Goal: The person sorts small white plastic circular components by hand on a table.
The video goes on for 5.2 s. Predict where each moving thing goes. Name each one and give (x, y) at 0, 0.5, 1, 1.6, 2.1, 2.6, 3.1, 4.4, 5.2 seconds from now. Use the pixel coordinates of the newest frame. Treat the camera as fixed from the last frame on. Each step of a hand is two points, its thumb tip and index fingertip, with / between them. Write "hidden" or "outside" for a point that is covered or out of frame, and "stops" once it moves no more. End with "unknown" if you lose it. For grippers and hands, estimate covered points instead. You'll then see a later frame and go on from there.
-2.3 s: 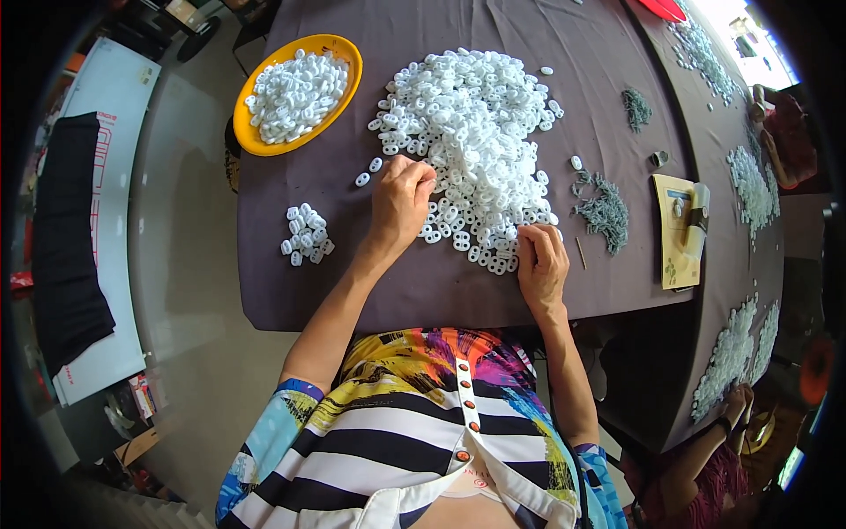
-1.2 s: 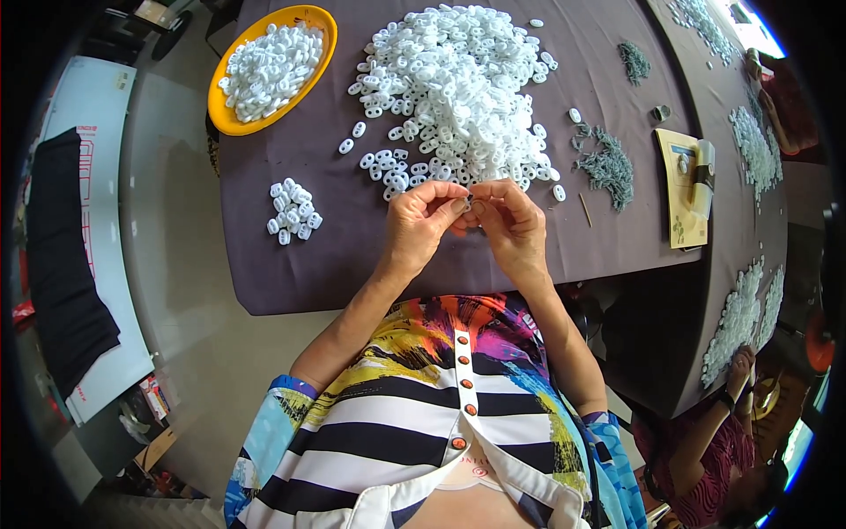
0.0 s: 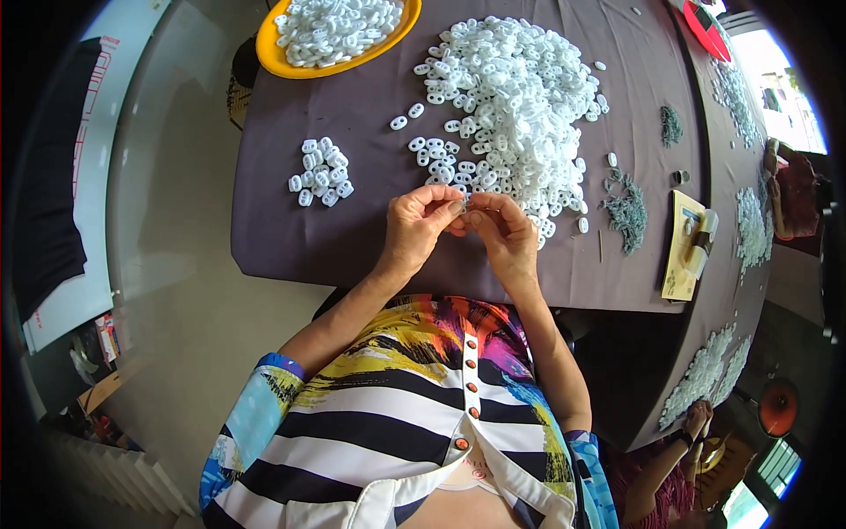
white oval plastic piece: (463, 204) (441, 191) (426, 194) (469, 200) (494, 210) (492, 210) (491, 210) (485, 213) (491, 200)
left hand: (460, 201)/(464, 197) (432, 192)/(435, 187) (421, 189)/(423, 181) (464, 194)/(466, 189) (486, 207)/(487, 200) (485, 207)/(486, 202) (485, 209)/(487, 206) (483, 208)/(483, 205) (482, 199)/(480, 191)
right hand: (475, 216)/(474, 200) (452, 199)/(453, 186) (451, 177)/(453, 171) (496, 213)/(491, 200) (514, 210)/(504, 196) (506, 211)/(503, 197) (503, 212)/(501, 199) (493, 213)/(490, 203) (491, 216)/(500, 191)

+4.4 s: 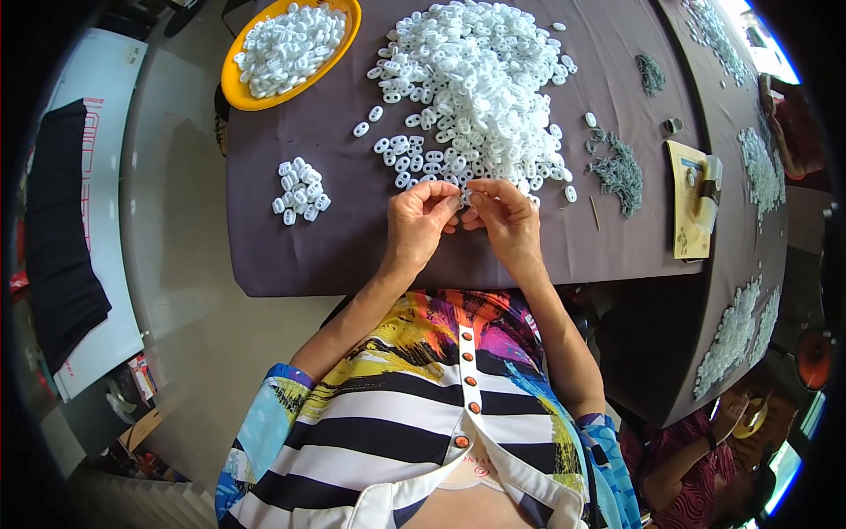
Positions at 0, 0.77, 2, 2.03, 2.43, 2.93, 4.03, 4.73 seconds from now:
right hand: (471, 198)/(467, 188) (467, 202)/(470, 174) (467, 197)/(465, 203) (467, 197)/(465, 203) (464, 201)/(464, 208) (469, 200)/(466, 208) (466, 205)/(469, 179) (462, 212)/(463, 192)

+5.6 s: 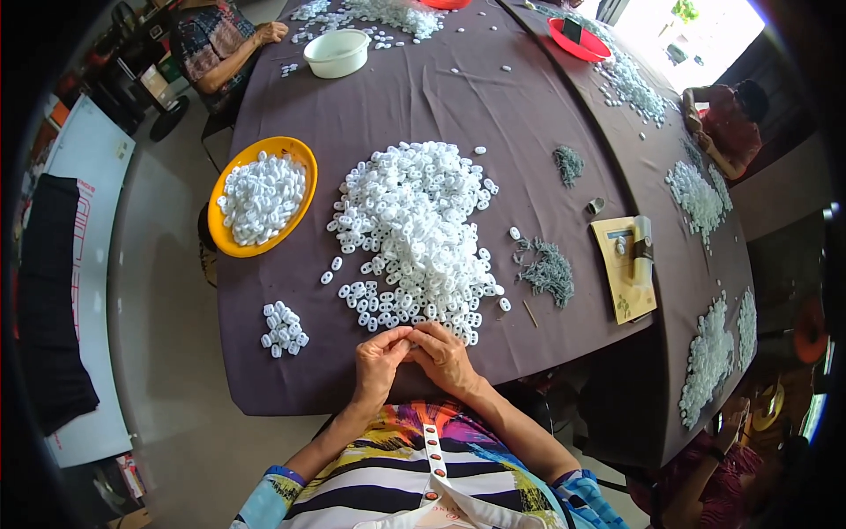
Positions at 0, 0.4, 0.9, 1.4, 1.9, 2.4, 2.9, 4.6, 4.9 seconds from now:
white oval plastic piece: hidden hidden (360, 341) (336, 340) (327, 341) (318, 342) stops
white oval plastic piece: hidden hidden (360, 341) (336, 340) (327, 341) (318, 342) stops
left hand: (408, 339)/(412, 329) (404, 334)/(408, 323) (355, 335)/(359, 332) (327, 332)/(327, 331) (330, 335)/(325, 335) (363, 286)/(363, 284) (371, 279)/(374, 277) (412, 324)/(415, 320) (412, 325)/(415, 322)
right hand: (411, 352)/(409, 333) (412, 343)/(409, 328) (525, 259)/(526, 257) (522, 255)/(521, 251) (526, 252)/(529, 252) (489, 300)/(488, 300) (458, 338)/(456, 334) (425, 331)/(421, 323) (426, 331)/(423, 325)

